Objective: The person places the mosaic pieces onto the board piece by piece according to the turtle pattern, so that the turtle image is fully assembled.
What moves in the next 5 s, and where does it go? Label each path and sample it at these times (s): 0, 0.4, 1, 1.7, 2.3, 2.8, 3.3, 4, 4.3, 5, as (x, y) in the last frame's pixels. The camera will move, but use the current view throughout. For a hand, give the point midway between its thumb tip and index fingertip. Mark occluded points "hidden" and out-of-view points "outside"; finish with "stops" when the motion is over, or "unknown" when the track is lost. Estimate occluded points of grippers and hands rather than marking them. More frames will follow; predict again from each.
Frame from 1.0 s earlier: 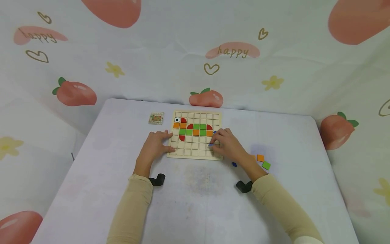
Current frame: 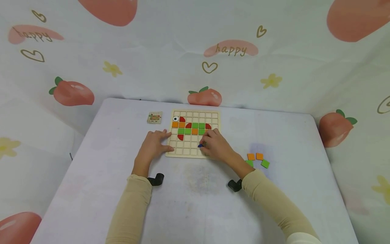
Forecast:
blue semicircle tile: (233, 162) (233, 162) (233, 162) (233, 162) (233, 161) (234, 158) (228, 152) (219, 144) (207, 140) (188, 141)
right hand: (199, 148) (200, 148) (210, 143) (229, 154) (231, 164) (232, 160) (227, 154) (215, 146) (203, 143) (184, 143)

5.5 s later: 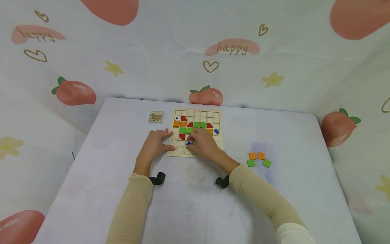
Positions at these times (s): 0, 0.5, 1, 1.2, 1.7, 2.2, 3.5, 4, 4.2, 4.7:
orange square tile: (252, 156) (252, 156) (252, 156) (252, 156) (252, 156) hidden (253, 155) (251, 146) (248, 141) (228, 135)
right hand: (185, 145) (186, 149) (188, 142) (192, 143) (211, 143) (237, 144) (254, 157) (253, 149) (247, 144) (227, 136)

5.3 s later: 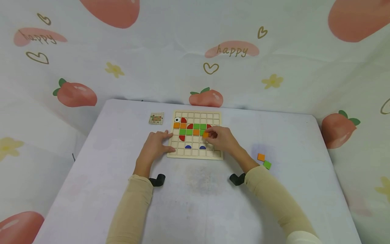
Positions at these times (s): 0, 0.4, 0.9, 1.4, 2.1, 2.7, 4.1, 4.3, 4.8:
orange square tile: (206, 135) (193, 136) (189, 139) stops
right hand: (203, 137) (190, 138) (185, 141) (186, 140) (186, 139) (195, 142) (256, 150) (259, 155) (260, 157)

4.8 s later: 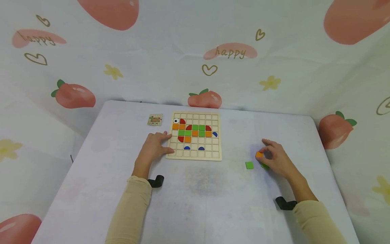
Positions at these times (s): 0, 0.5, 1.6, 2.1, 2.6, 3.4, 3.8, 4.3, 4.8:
orange square tile: (260, 155) (248, 145) (201, 137) (194, 138) stops
right hand: (259, 157) (246, 147) (197, 138) (192, 140) (191, 141) (196, 138) (207, 143) (232, 147) (244, 159)

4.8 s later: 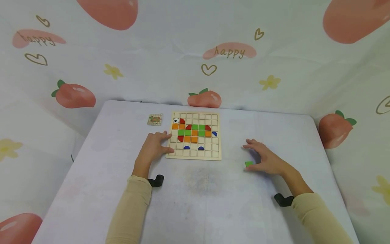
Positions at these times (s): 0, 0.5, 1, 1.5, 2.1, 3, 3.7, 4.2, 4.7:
green square tile: (249, 164) (249, 163) (247, 156) (237, 147) (217, 140) (201, 139) stops
right hand: (243, 159) (248, 166) (247, 158) (235, 149) (215, 143) (197, 141) (198, 141) (205, 138) (219, 143)

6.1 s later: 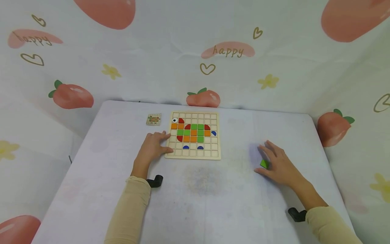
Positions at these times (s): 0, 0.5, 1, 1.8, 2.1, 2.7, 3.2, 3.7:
green square tile: (264, 163) (265, 160) (258, 151) (226, 139) (215, 137) (207, 138) stops
right hand: (258, 160) (265, 163) (258, 153) (223, 140) (212, 140) (204, 141) stops

